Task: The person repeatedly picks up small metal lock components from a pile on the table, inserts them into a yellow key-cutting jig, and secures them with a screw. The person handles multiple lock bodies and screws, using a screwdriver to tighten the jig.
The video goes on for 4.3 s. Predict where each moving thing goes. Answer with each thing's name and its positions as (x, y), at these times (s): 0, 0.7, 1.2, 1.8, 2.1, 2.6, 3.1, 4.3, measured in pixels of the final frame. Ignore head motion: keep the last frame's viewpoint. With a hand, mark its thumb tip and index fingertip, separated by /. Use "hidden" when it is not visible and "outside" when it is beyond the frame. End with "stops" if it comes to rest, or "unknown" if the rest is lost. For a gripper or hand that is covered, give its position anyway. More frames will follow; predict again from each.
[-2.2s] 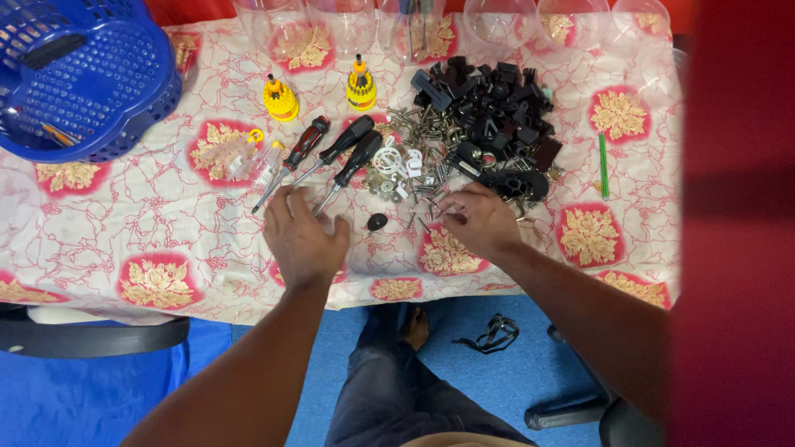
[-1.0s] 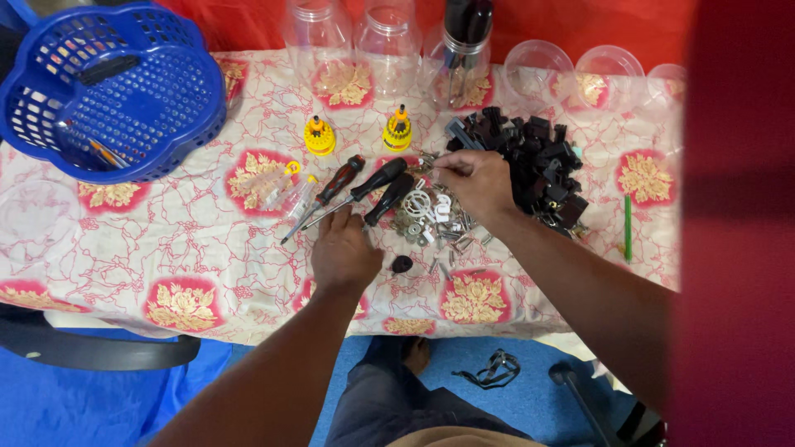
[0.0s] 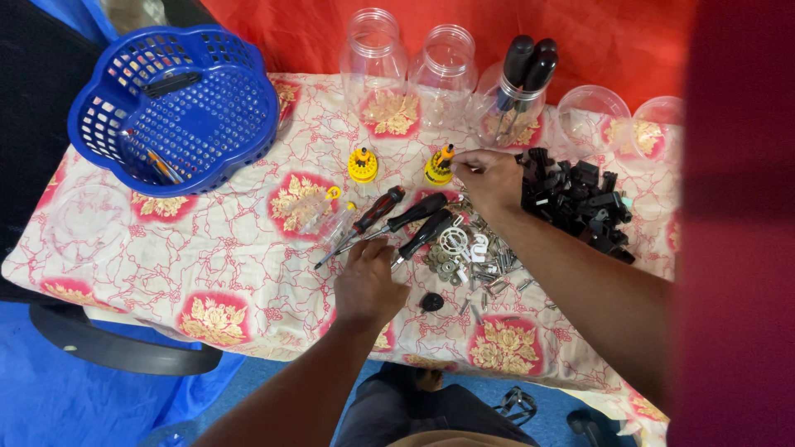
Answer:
small metal screwdriver bit: (452, 161) (465, 191) (477, 246) (485, 294) (484, 296) (477, 240) (473, 173) (452, 156)
left hand: (401, 285)/(393, 251) (397, 287)/(393, 255) (402, 296)/(390, 253) (400, 298)/(383, 249) (402, 297)/(385, 252) (397, 248)/(385, 230) (442, 167)/(440, 147) (438, 157)/(435, 136)
right hand: (454, 165)/(454, 157) (472, 198)/(472, 187) (481, 257)/(481, 239) (488, 305)/(491, 300) (484, 308)/(493, 304) (484, 251)/(483, 244) (479, 177)/(478, 171) (459, 159)/(459, 152)

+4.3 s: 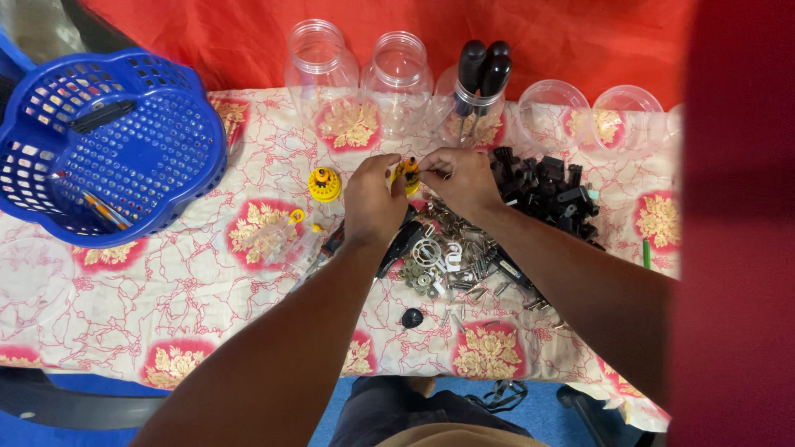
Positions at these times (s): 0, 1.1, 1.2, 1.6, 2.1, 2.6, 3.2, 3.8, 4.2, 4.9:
left hand: (401, 177)/(396, 156) (406, 193)/(401, 166) (407, 193)/(402, 162) (421, 201)/(384, 166) (400, 200)/(373, 154) (408, 226)/(385, 192) (446, 314)/(450, 281) (460, 349)/(458, 313) (452, 352)/(457, 323) (458, 333)/(462, 319)
right hand: (424, 175)/(423, 168) (422, 182)/(423, 167) (429, 195)/(427, 160) (422, 199)/(425, 162) (425, 222)/(426, 187) (462, 224)/(459, 215) (482, 308)/(479, 289) (493, 314)/(481, 303) (490, 331)/(494, 322) (484, 325)/(485, 311)

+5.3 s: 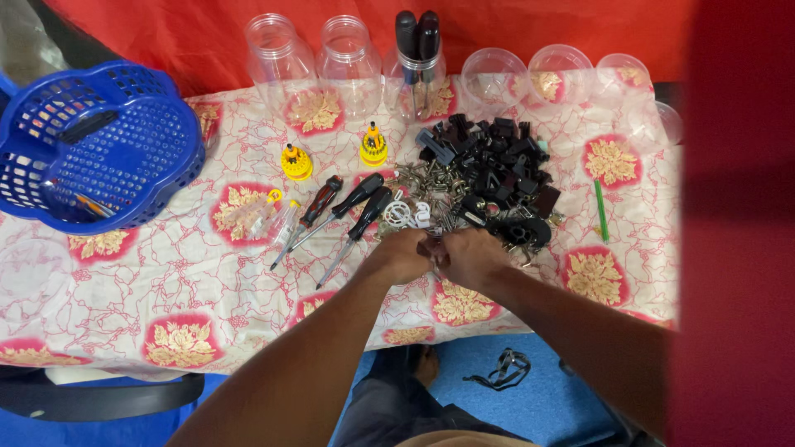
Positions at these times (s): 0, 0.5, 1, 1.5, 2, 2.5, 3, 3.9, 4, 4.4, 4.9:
small metal screwdriver bit: hidden (447, 238) (428, 222) (411, 190) (402, 169) (389, 151) (378, 131) (372, 146) (372, 149) (381, 154) (383, 125)
left hand: (429, 263)/(431, 252) (420, 256)/(425, 240) (420, 227)/(415, 214) (404, 185)/(401, 183) (393, 173)/(390, 161) (382, 160)/(377, 148) (372, 156)/(367, 149) (371, 154)/(354, 142) (373, 157)/(354, 142) (379, 164)/(355, 139) (375, 158)/(358, 141)
right hand: (441, 260)/(450, 250) (448, 244)/(460, 245) (433, 235)/(434, 235) (422, 186)/(417, 185) (409, 177)/(401, 160) (400, 155)/(393, 144) (382, 134)/(383, 130) (378, 151)/(377, 145) (378, 153)/(377, 148) (387, 164)/(387, 162) (388, 127)/(389, 123)

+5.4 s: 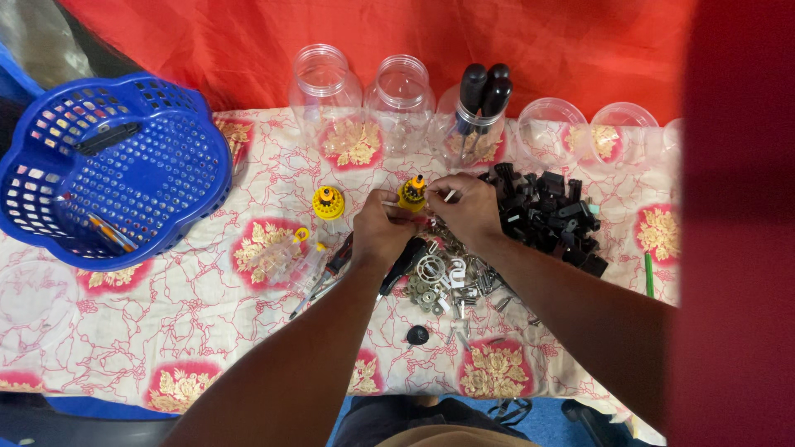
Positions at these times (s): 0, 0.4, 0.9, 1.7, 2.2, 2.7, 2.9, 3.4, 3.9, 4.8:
left hand: (416, 222)/(399, 202) (419, 228)/(398, 205) (424, 236)/(418, 233) (463, 340)/(460, 321) (455, 371)/(456, 335) (462, 359)/(457, 339) (463, 375)/(464, 342) (476, 386)/(485, 358) (479, 386)/(487, 350) (478, 371)/(486, 355)
right hand: (428, 197)/(429, 191) (433, 200)/(434, 191) (448, 226)/(446, 220) (477, 320)/(475, 302) (500, 331)/(491, 313) (509, 348)/(498, 324) (533, 349)/(527, 324) (528, 346)/(513, 316) (526, 358)/(515, 329) (516, 360)/(508, 347)

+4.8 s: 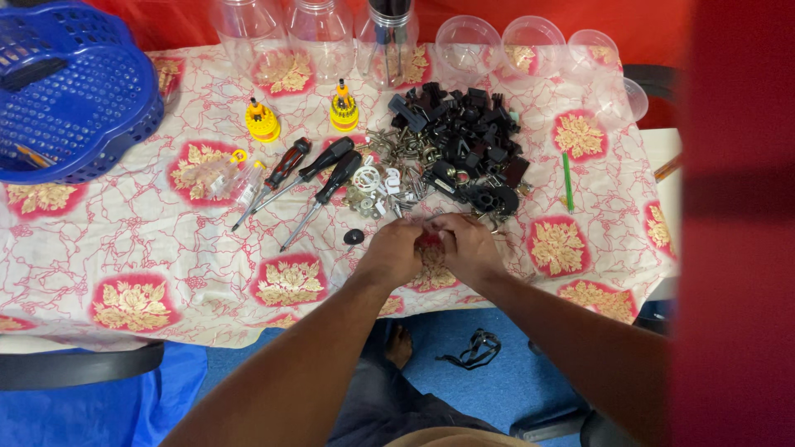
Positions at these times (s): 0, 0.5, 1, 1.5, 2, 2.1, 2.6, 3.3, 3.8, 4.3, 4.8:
small metal screwdriver bit: hidden hidden hidden hidden (420, 205) (416, 202) (402, 197) (373, 93) (355, 86) (351, 82) (350, 91)
left hand: (413, 249)/(421, 237) (414, 257)/(418, 245) (420, 239)/(420, 231) (406, 235)/(408, 225) (413, 214)/(408, 205) (412, 213)/(412, 202) (400, 208)/(389, 197) (357, 141)/(347, 128) (344, 124)/(324, 104) (341, 120)/(327, 100) (339, 115)/(323, 99)
right hand: (444, 233)/(437, 222) (443, 240)/(441, 227) (430, 222)/(426, 209) (429, 213)/(422, 205) (427, 213)/(417, 200) (424, 211)/(417, 197) (406, 202)/(404, 194) (375, 92)/(376, 88) (357, 86)/(358, 79) (354, 83)/(355, 77) (355, 94)/(354, 86)

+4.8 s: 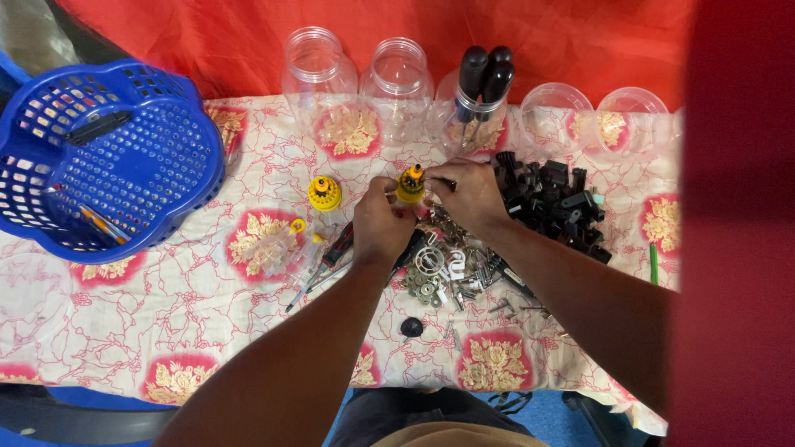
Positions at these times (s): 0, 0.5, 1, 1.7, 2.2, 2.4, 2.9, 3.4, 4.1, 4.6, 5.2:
small metal screwdriver bit: (424, 181) (427, 166) hidden hidden hidden hidden hidden hidden hidden hidden hidden
left hand: (407, 205)/(392, 186) (409, 206)/(393, 184) (407, 207)/(394, 186) (399, 204)/(385, 179) (401, 210)/(389, 168) (405, 216)/(383, 177) (424, 239)/(388, 190) (450, 321)/(464, 285) (442, 365)/(439, 307) (450, 385)/(457, 341) (450, 394)/(462, 351)
right hand: (428, 185)/(428, 175) (435, 172)/(431, 154) (433, 176)/(427, 144) (442, 206)/(434, 169) (432, 214)/(431, 176) (442, 218)/(434, 174) (459, 218)/(458, 193) (484, 300)/(483, 260) (501, 330)/(485, 302) (487, 338)/(480, 318) (486, 332)/(482, 321)

